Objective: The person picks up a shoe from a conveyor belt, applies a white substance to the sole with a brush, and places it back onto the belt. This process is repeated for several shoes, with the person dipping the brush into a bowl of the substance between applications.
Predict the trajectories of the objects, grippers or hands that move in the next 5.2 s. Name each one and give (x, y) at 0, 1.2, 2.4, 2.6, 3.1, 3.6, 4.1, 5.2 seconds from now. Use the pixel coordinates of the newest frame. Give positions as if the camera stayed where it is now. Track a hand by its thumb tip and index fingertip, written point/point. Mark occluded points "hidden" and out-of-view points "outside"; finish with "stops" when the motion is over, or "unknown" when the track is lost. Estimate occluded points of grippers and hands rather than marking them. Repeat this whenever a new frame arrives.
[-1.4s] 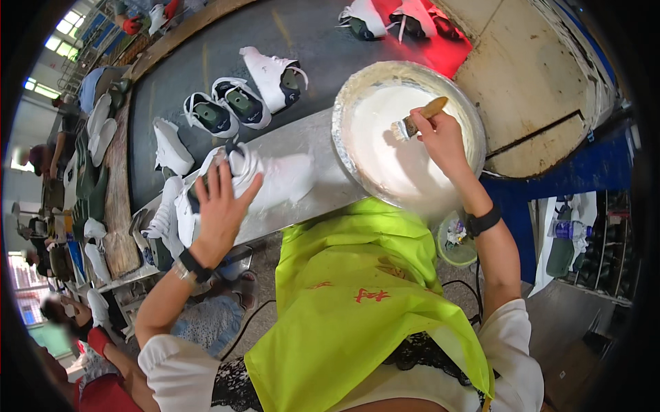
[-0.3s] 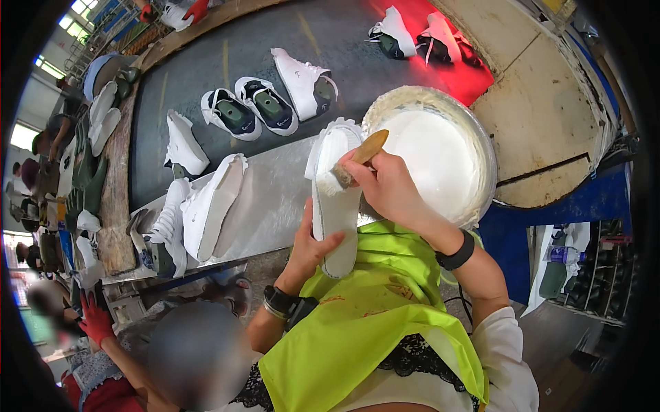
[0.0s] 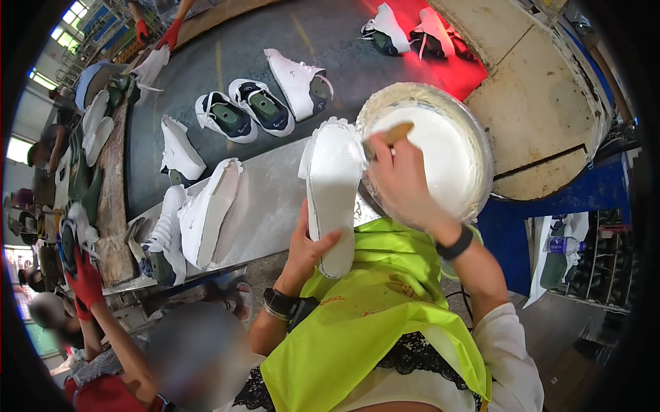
wooden-handled brush: (379, 141) (383, 163) (449, 155) (453, 153) (460, 136) (458, 151) (439, 154) (383, 130)
white sneaker on green last: (333, 196) (328, 202) (357, 33) (361, 28) (379, 30) stops
white sneaker on green last: (299, 83) (299, 83) (299, 83) (299, 83) (324, 52) (343, 30) (281, 186) (312, 180)
left hand: (340, 232)/(319, 196) (340, 229)/(318, 194) (353, 51)/(352, 46) (377, 40)/(345, 35) (321, 61)/(307, 73) (344, 49)/(333, 47) (281, 212)/(279, 174) (317, 231)/(281, 183)
right hand: (376, 142)/(378, 145) (379, 161)/(382, 160) (447, 154)/(441, 149) (454, 153)/(448, 153) (459, 136)/(451, 136) (463, 149)/(454, 149) (441, 152)/(436, 154) (378, 133)/(375, 132)

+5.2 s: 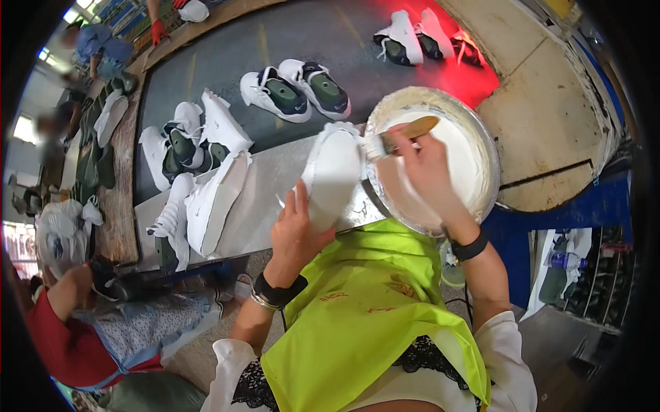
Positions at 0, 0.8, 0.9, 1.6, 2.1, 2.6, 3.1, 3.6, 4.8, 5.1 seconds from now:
wooden-handled brush: (399, 135) (345, 145) (348, 130) (363, 174) (349, 153) (361, 169) (350, 175) (335, 198) (452, 157) (475, 154)
white sneaker on green last: (330, 177) (301, 180) (304, 180) (297, 182) (298, 196) (301, 218) (295, 220) (287, 221) (343, 18) (394, 28)
left hand: (328, 228)/(297, 179) (318, 231)/(273, 186) (319, 231)/(275, 186) (313, 230)/(269, 188) (313, 237)/(280, 195) (306, 236)/(307, 204) (299, 234)/(305, 205) (294, 234)/(296, 206) (352, 29)/(341, 32) (401, 57)/(390, 33)
right hand: (395, 137)/(391, 137) (341, 143)/(346, 144) (337, 140)/(341, 139) (359, 166)/(359, 163) (343, 160)/(341, 154) (354, 171)/(357, 168) (345, 179)/(349, 177) (335, 195)/(336, 190) (443, 155)/(438, 149) (471, 156)/(468, 149)

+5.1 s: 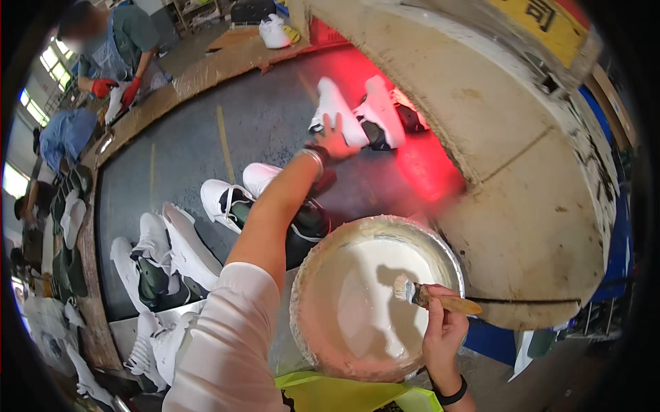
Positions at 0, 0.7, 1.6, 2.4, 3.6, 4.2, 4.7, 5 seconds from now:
wooden-handled brush: (435, 297) (398, 302) (411, 303) (378, 266) (365, 303) (297, 302) (271, 346) (247, 306)
white sneaker on green last: (336, 115) (353, 120) stops
white sneaker on green last: (289, 203) (248, 205) (218, 183) (246, 321) (261, 368) (266, 367) (260, 373) (259, 372)
left hand: (350, 149)/(334, 119) (261, 232)/(267, 223) (222, 172)/(183, 172) (252, 351)/(213, 304) (270, 395)/(254, 358) (275, 392)/(254, 356) stops
right hand: (431, 301)/(427, 292) (397, 303)/(391, 295) (413, 303)/(404, 295) (372, 276)/(377, 270) (356, 304)/(350, 295) (287, 307)/(292, 301) (261, 351)/(266, 342) (239, 311)/(248, 300)

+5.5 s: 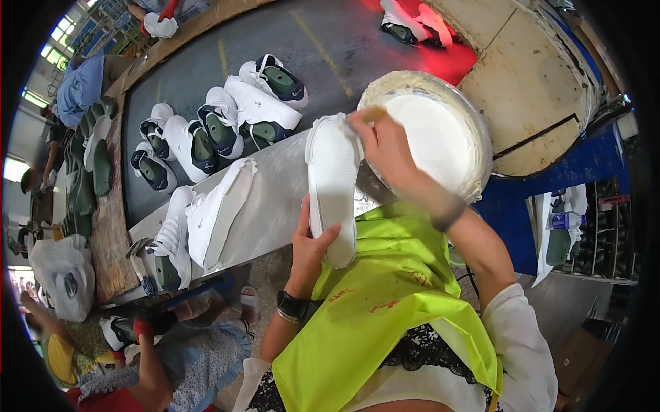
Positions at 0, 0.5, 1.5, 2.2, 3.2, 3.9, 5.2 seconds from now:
wooden-handled brush: (364, 117) (341, 103) (468, 121) (478, 117) (424, 127) (423, 119) (340, 144)
white sneaker on green last: (333, 191) (327, 191) (373, 27) (398, 20) stops
white sneaker on green last: (274, 82) (274, 82) (274, 82) (273, 43) (279, 166) (320, 180) (334, 189)
left hand: (339, 226)/(315, 194) (332, 228)/(311, 196) (377, 40)/(355, 33) (296, 43)/(258, 47) (303, 228)/(254, 186) (320, 223)/(296, 191) (338, 227)/(308, 189)
right hand: (362, 121)/(361, 121) (335, 108)/(337, 110) (468, 118)/(461, 118) (480, 116)/(472, 113) (424, 123)/(423, 125) (423, 117)/(420, 116) (336, 146)/(334, 143)

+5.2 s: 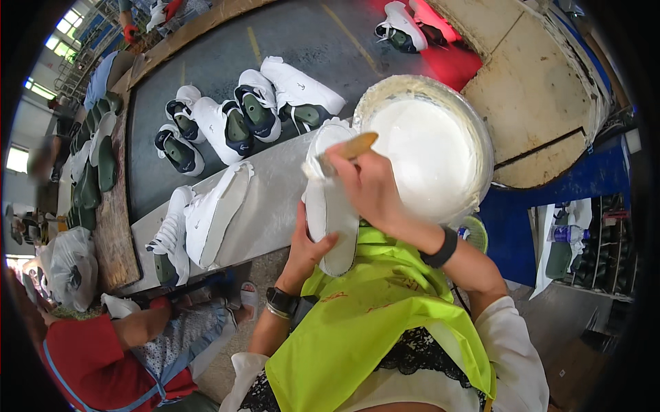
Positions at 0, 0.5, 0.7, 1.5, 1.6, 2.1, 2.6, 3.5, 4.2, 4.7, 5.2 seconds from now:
wooden-handled brush: (340, 154) (349, 188) (343, 111) (407, 161) (430, 145) (461, 131) (468, 132) (451, 145) (449, 135) (397, 143) (423, 152)
white sneaker on green last: (333, 198) (329, 199) (329, 197) (309, 150) (322, 82) (368, 32) (417, 43) stops
white sneaker on green last: (301, 93) (301, 93) (301, 93) (301, 93) (301, 93) (301, 93) (323, 75) (303, 190) (369, 175) (383, 180) (373, 177)
left hand: (337, 234)/(310, 195) (331, 236)/(307, 198) (331, 235)/(307, 197) (302, 186)/(293, 153) (319, 105)/(314, 86) (387, 42)/(352, 30) (322, 74)/(290, 79) (325, 209)/(301, 165) (359, 212)/(342, 183) (380, 211)/(360, 180) (372, 208)/(354, 180)
right hand: (335, 156)/(334, 153) (348, 195)/(343, 191) (340, 111)/(343, 113) (403, 162)/(400, 159) (431, 148)/(427, 142) (459, 132)/(454, 130) (460, 131)/(454, 128) (451, 142)/(446, 141) (448, 137)/(447, 139) (396, 136)/(390, 138) (418, 150)/(415, 151)

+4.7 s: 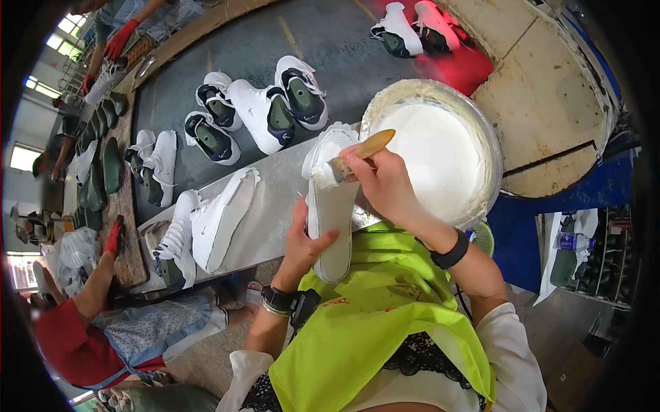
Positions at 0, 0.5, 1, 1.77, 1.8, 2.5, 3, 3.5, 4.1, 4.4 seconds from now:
wooden-handled brush: (353, 158) (384, 168) (349, 126) (339, 135) (337, 134) (333, 156) (441, 142) (475, 131) (466, 128) (474, 129)
white sneaker on green last: (332, 203) (321, 199) (330, 202) (328, 206) (329, 206) (290, 221) (346, 27) (388, 23) stops
white sneaker on green last: (301, 93) (301, 93) (301, 93) (301, 93) (301, 93) (301, 93) (301, 93) (301, 93) (351, 56) (323, 47)
left hand: (338, 231)/(321, 195) (328, 228)/(314, 195) (340, 227)/(318, 194) (342, 228)/(312, 193) (341, 228)/(313, 193) (298, 250)/(293, 217) (349, 28)/(351, 32) (376, 46)/(339, 27) (336, 54)/(334, 45) (303, 51)/(306, 41)
right hand: (350, 151)/(346, 151) (376, 166)/(376, 166) (338, 133)/(341, 134) (335, 127)/(340, 131) (334, 126)/(341, 131) (321, 161)/(326, 158) (430, 143)/(427, 138) (469, 129)/(462, 127) (465, 123)/(456, 123) (474, 128)/(466, 126)

